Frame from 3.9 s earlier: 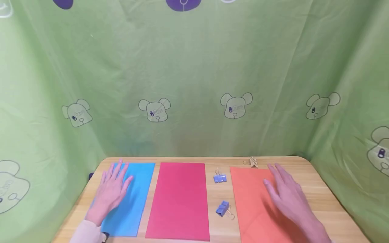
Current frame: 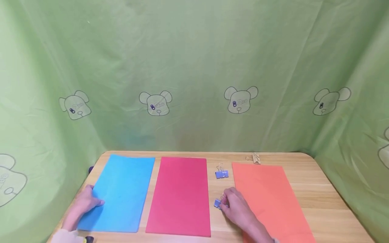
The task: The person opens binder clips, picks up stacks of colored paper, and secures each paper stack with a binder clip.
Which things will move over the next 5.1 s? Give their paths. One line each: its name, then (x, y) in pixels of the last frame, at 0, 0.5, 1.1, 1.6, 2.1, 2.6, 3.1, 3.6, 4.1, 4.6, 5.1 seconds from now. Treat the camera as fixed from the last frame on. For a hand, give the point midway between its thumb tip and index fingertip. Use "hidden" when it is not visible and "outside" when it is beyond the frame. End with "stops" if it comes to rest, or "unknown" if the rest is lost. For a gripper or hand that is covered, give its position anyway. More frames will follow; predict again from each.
blue paper stack: hidden (120, 194) (118, 193) (116, 188) (111, 182) (107, 180) (115, 170) (120, 164) (126, 160) (142, 158) (160, 160)
blue binder clip: (219, 204) (221, 201) (221, 200) (227, 198) (228, 198) (228, 197) (226, 198) (223, 198) (224, 196) (227, 189) (238, 185)
right hand: (230, 203) (228, 195) (228, 192) (232, 191) (233, 191) (233, 191) (232, 193) (232, 191) (233, 193) (238, 186) (250, 178)

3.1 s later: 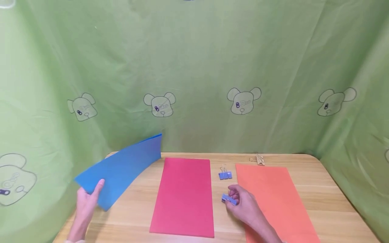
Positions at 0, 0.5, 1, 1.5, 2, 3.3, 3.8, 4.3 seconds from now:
blue paper stack: (120, 170) (125, 164) (131, 160) (146, 158) (164, 160) (183, 165) (189, 168) (192, 169)
blue binder clip: (230, 199) (226, 199) (227, 197) (231, 189) (241, 186) (251, 176) (254, 170) (258, 167)
left hand: (113, 180) (111, 177) (114, 171) (127, 162) (144, 160) (163, 159) (168, 160) (171, 162)
right hand: (236, 194) (235, 192) (237, 194) (241, 187) (254, 179) (268, 172) (271, 170) (276, 166)

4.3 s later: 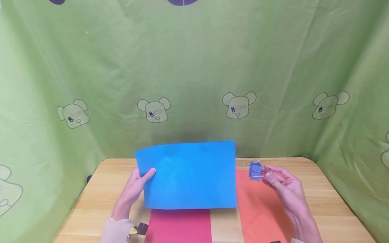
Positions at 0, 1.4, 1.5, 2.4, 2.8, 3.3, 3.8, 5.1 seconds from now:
blue paper stack: (188, 175) (192, 177) (192, 177) (195, 177) (195, 177) (195, 178) (196, 183) (143, 195)
blue binder clip: (255, 171) (244, 176) (243, 176) (239, 176) (240, 175) (238, 175) (238, 175) (176, 165)
left hand: (166, 168) (169, 168) (170, 168) (172, 168) (172, 169) (173, 172) (172, 178) (124, 199)
right hand: (274, 170) (261, 172) (261, 172) (258, 172) (258, 171) (257, 171) (256, 171) (236, 177)

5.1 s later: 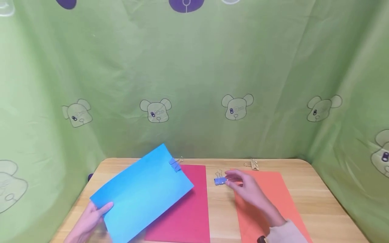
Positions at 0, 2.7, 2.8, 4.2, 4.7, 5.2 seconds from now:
blue paper stack: (143, 193) (115, 200) stops
blue binder clip: (176, 165) (130, 164) stops
blue binder clip: (220, 181) (218, 179) (218, 179) (222, 178) (227, 178) (231, 178)
left hand: (125, 196) (78, 216) unknown

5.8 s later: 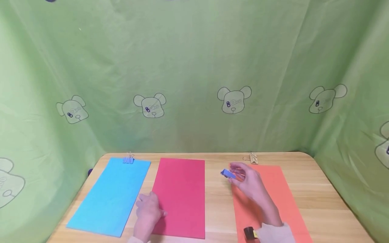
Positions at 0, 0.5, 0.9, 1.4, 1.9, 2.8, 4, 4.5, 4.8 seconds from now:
red paper stack: (178, 196) (178, 196) (178, 196) (178, 195) (180, 196) (172, 183) (178, 168) (183, 167) (185, 166)
blue binder clip: (229, 174) (230, 174) (231, 174) (231, 175) (230, 176) (232, 175) (241, 170) (244, 168) (245, 168)
left hand: (170, 205) (171, 206) (170, 202) (168, 206) (167, 199) (154, 176) (160, 165) (167, 164) (169, 169)
right hand: (239, 171) (239, 171) (240, 171) (240, 171) (239, 172) (240, 171) (253, 168) (258, 167) (258, 166)

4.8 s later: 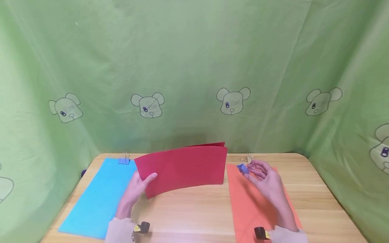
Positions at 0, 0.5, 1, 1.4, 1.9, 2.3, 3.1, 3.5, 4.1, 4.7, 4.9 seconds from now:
red paper stack: (183, 167) (180, 164) (181, 164) (179, 162) (175, 162) (180, 166) (183, 168) (185, 169) (187, 169) stops

